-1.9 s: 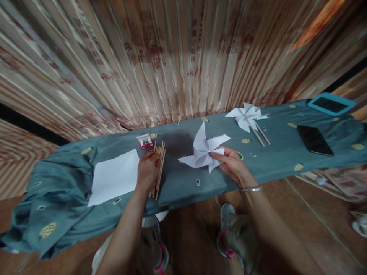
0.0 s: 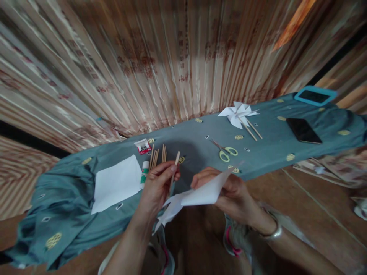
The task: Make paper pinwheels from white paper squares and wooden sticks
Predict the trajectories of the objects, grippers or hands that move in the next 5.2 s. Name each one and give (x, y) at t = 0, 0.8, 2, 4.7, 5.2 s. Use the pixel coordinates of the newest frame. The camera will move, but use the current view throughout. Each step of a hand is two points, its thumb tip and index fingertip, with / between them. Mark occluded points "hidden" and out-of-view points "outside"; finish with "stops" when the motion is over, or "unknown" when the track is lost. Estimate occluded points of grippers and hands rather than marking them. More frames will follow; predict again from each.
white paper pinwheel head: (192, 197) (228, 198) (200, 172) (184, 167) (184, 168)
wooden stick: (173, 180) (206, 177) hidden (167, 200) (168, 200)
left hand: (182, 167)/(177, 164) (208, 182)/(205, 178) (199, 179)/(196, 177) (185, 169)/(182, 168) (185, 169)/(183, 167)
right hand: (198, 193)/(194, 192) (272, 200)/(222, 189) (203, 171)/(201, 168) (184, 168)/(185, 167) (184, 168)/(186, 168)

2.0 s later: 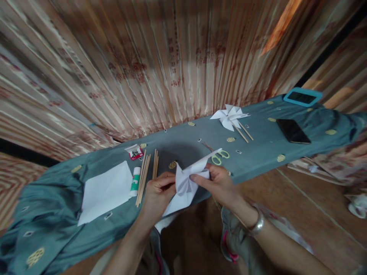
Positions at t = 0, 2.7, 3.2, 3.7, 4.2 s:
white paper pinwheel head: (188, 179) (174, 173) (175, 174) (173, 174) (177, 169)
wooden stick: hidden (157, 208) (158, 208) (160, 207) (163, 198)
left hand: (187, 186)/(184, 184) (176, 174)/(174, 173) (176, 175)/(174, 173) (176, 175)/(173, 172) (163, 169)/(177, 177)
right hand: (190, 177)/(189, 174) (174, 174)/(176, 173) (173, 174)/(176, 174) (172, 174)/(176, 175) (178, 170)/(180, 171)

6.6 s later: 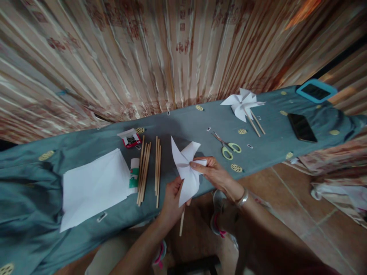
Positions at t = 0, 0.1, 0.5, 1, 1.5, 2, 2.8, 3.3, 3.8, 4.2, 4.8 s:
white paper pinwheel head: (189, 165) (189, 167) (187, 174) (183, 178) (186, 182) (187, 185) stops
wooden stick: (185, 203) (188, 207) (193, 215) (191, 226) (197, 231) (200, 227) (197, 223) stops
left hand: (197, 182)/(193, 191) (197, 183)/(198, 194) (202, 201)/(202, 205) (192, 202)/(199, 212) (196, 206)/(201, 210) (200, 203)/(203, 206) (198, 203)/(202, 212) stops
right hand: (189, 165)/(189, 170) (190, 166)/(190, 174) (189, 175)/(191, 180) (183, 180)/(188, 178) (184, 185)/(200, 181) (187, 185)/(199, 178) (188, 185)/(201, 177) (189, 185)/(203, 177) (189, 185)/(203, 178) stops

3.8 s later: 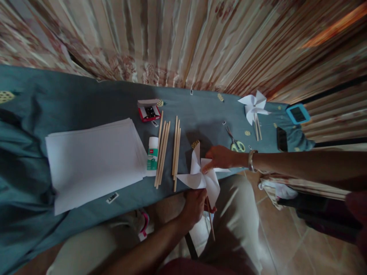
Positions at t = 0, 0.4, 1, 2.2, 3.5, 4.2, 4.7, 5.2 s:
white paper pinwheel head: (201, 172) (201, 171) (202, 172) (209, 157) (209, 130) (214, 122) (224, 129) (221, 128)
wooden stick: (208, 204) (209, 204) (209, 206) (212, 193) (211, 163) (214, 155) (218, 158) (218, 160)
left hand: (211, 189)/(212, 197) (210, 189)/(212, 197) (213, 191)/(213, 197) (223, 174)/(216, 178) (222, 153)/(214, 154) (221, 162)/(216, 157) (223, 165)/(217, 159) (222, 167)/(217, 161)
right hand: (200, 172)/(214, 167) (200, 172)/(213, 169) (203, 174)/(216, 170) (213, 160)/(212, 156) (210, 183)/(206, 183) (214, 173)/(209, 172) (244, 157)/(229, 149) (252, 155)/(234, 156)

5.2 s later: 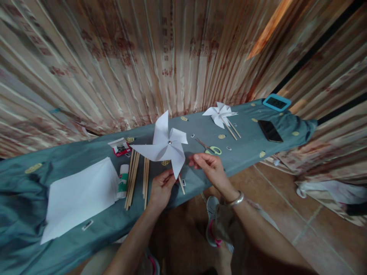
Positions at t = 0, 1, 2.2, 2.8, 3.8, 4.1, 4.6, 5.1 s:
white paper pinwheel head: (170, 143) (184, 149) (183, 149) (180, 149) (184, 150) (179, 149) stops
wooden stick: (178, 170) (186, 179) (185, 180) (184, 177) (187, 181) (183, 177) stops
left hand: (180, 175)/(180, 171) (192, 184)/(189, 183) (190, 184)/(188, 182) (189, 184)/(187, 181) (191, 186)/(189, 185) (188, 183)/(187, 180) (188, 183)/(186, 181) (193, 184)/(187, 186)
right hand: (193, 156)/(188, 162) (200, 154)/(199, 142) (210, 148)/(208, 143) (199, 160)/(197, 156) (203, 155)/(201, 147) (193, 166)/(192, 162) (197, 174)/(195, 177) (187, 180)/(181, 192)

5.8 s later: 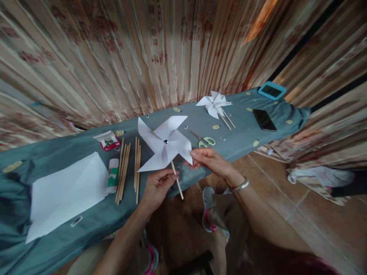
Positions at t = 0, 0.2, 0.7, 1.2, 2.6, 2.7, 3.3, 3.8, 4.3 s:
white paper pinwheel head: (166, 141) (166, 142) (165, 141) (163, 142) (161, 141) (162, 141) (167, 142) (164, 141) (150, 135)
wooden stick: (174, 170) (174, 170) (174, 168) (172, 168) (173, 167) (174, 168) (175, 169) (174, 168) (168, 160)
left hand: (180, 176)/(179, 173) (179, 176)/(179, 173) (179, 175)/(179, 172) (178, 175)/(178, 172) (180, 173)/(179, 176) (179, 174)/(178, 173) (181, 177)/(180, 173) (179, 175)/(175, 179) (173, 166)/(172, 163)
right hand: (190, 153)/(189, 164) (186, 157)/(188, 164) (180, 164)/(178, 165) (188, 157)/(187, 160) (182, 173)/(179, 183) (195, 152)/(190, 160) (190, 150)/(190, 146) (174, 174)/(173, 176) (174, 177)/(176, 175)

